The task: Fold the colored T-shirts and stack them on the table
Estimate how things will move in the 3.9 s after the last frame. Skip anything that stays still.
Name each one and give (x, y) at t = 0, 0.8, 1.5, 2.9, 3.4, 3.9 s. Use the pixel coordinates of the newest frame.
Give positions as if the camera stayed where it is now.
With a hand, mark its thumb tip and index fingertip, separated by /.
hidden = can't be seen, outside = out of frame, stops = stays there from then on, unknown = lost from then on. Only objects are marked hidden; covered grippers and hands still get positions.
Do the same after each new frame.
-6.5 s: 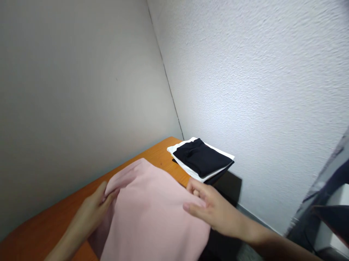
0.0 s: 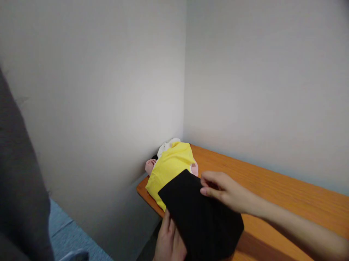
black garment: (203, 216) (177, 152) (197, 144) (201, 160) stops
yellow T-shirt: (168, 168) (168, 168) (183, 163) (231, 216) stops
pink T-shirt with chest logo: (151, 166) (152, 165) (158, 135) outside outside outside
left hand: (174, 205)/(188, 197) (154, 168)/(155, 169) (140, 108)/(137, 106) (297, 53)/(307, 45) (270, 158)/(256, 158) (231, 210)/(230, 209)
right hand: (200, 192)/(210, 192) (168, 183)/(169, 159) (188, 157)/(190, 147) unknown

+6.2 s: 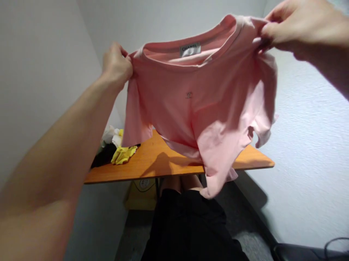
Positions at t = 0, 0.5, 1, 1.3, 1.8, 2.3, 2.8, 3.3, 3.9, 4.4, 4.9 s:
pink T-shirt with chest logo: (202, 109) (194, 146) (191, 160) stops

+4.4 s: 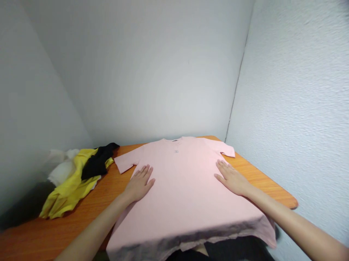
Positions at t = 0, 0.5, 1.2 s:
left hand: (153, 180)/(152, 169) (180, 199)/(182, 183) (145, 202)/(142, 185)
right hand: (217, 176)/(218, 163) (182, 204)/(180, 185) (235, 195)/(234, 176)

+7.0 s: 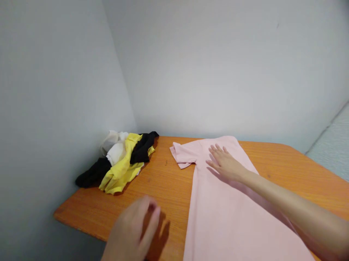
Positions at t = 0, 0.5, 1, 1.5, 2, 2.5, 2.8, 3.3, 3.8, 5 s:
pink T-shirt with chest logo: (229, 199) (227, 191) (227, 192) (228, 204) (234, 211) (223, 194) (221, 188) (221, 192) (223, 192) (231, 212)
left hand: (160, 194)/(160, 197) (185, 162)/(180, 162) (176, 149)/(172, 149) (191, 161)/(187, 164) (201, 181)/(197, 179) (177, 147)/(173, 145) (179, 144)/(174, 143) (178, 141)/(174, 142) (222, 139)/(219, 140) (201, 157)/(197, 158)
right hand: (208, 164)/(209, 152) (200, 165)/(204, 164) (202, 158)/(202, 153) (221, 161)/(220, 152) (221, 170)/(225, 160) (202, 155)/(207, 145) (195, 157)/(200, 147) (196, 156)/(201, 146) (189, 168)/(197, 161) (233, 173)/(233, 159)

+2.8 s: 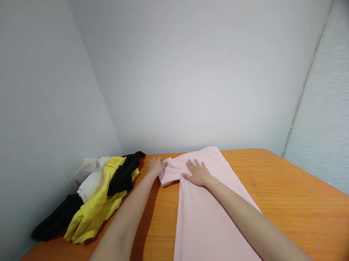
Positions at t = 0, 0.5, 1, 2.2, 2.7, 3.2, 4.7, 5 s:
pink T-shirt with chest logo: (213, 207) (213, 213) (214, 212) (223, 238) (223, 238) (223, 238) (219, 222) (217, 221)
left hand: (165, 163)/(161, 162) (164, 159)/(160, 161) (206, 153)/(203, 154) (186, 175)/(183, 177) (186, 218)/(183, 205) outside (188, 167)/(186, 169) (184, 168)/(182, 169)
right hand: (182, 175)/(187, 163) (182, 173)/(188, 162) (174, 190)/(184, 180) (219, 189)/(218, 173) outside outside (234, 168)/(235, 179) (230, 171)/(233, 180)

